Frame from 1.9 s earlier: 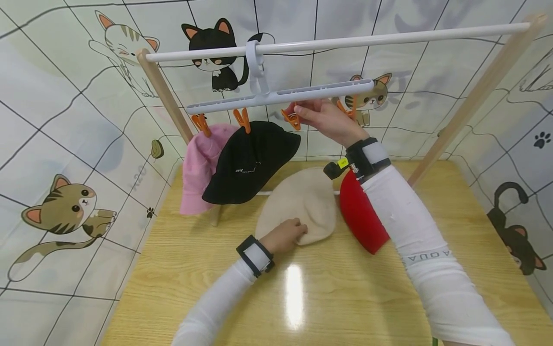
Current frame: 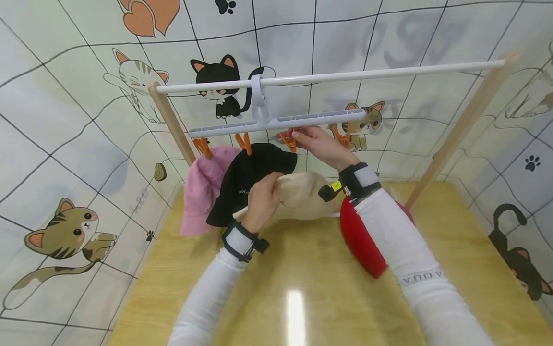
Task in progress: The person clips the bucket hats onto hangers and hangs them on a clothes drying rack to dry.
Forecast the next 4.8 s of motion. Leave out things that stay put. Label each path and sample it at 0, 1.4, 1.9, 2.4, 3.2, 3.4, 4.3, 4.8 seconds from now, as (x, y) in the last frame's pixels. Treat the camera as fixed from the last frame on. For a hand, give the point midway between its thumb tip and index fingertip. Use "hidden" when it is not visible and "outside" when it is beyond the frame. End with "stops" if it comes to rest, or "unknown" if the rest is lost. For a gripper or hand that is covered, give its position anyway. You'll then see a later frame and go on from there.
beige bucket hat: (296, 196) (294, 188) (294, 186) (293, 182) (296, 180) (299, 180) (304, 179) (305, 177)
left hand: (282, 179) (272, 171) (275, 171) (273, 167) (270, 168) (271, 168) (274, 171) (279, 173)
right hand: (293, 134) (295, 129) (295, 131) (294, 131) (299, 136) (315, 143) (367, 172) (376, 185)

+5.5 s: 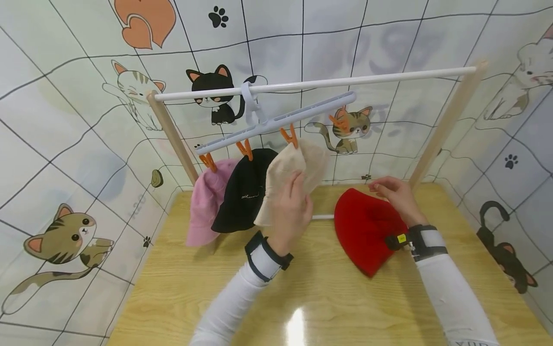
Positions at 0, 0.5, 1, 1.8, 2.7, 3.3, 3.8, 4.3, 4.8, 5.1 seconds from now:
red bucket hat: (368, 229) (368, 229) (371, 228) (365, 229) (346, 234) (333, 234) (334, 230) (333, 232) (328, 235) (326, 235)
left hand: (309, 185) (350, 214) (375, 258) (378, 274) (337, 258) (323, 255) (358, 266) (352, 266) (343, 262) (340, 264)
right hand: (377, 184) (385, 186) (386, 191) (379, 198) (371, 203) (367, 206) (367, 206) (368, 209) (367, 212) (367, 214)

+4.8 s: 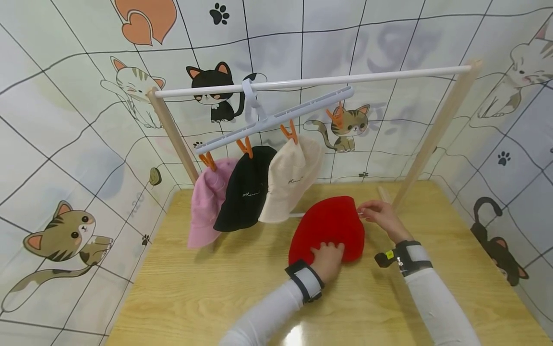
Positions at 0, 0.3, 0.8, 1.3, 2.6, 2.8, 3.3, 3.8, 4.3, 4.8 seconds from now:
red bucket hat: (329, 230) (328, 229) (326, 224) (330, 216) (337, 214) (339, 217) (336, 222) (335, 223) (339, 217) (339, 209)
left hand: (341, 258) (338, 259) (332, 249) (327, 224) (331, 199) (331, 200) (332, 205) (331, 207) (332, 200) (331, 191)
right hand: (365, 209) (365, 210) (364, 207) (368, 201) (361, 159) (357, 144) (352, 109) (338, 104) (333, 121) (333, 125)

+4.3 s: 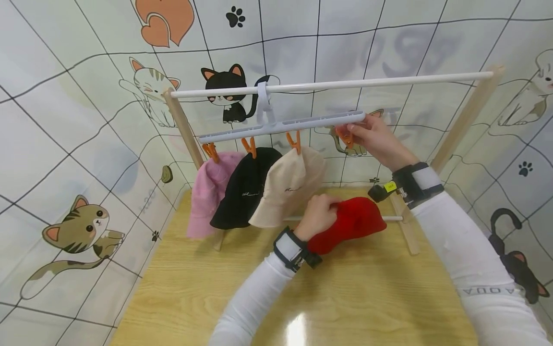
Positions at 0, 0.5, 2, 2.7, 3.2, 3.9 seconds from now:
red bucket hat: (348, 222) (349, 214) (346, 192) (344, 191) (345, 189) (350, 191)
pale blue hanger with orange clips: (277, 128) (279, 128) (281, 128) (282, 127) (283, 127) (292, 127)
left hand: (342, 205) (341, 195) (338, 175) (336, 170) (339, 177) (335, 195)
right hand: (345, 125) (346, 129) (352, 139) (350, 140) (353, 140) (364, 129)

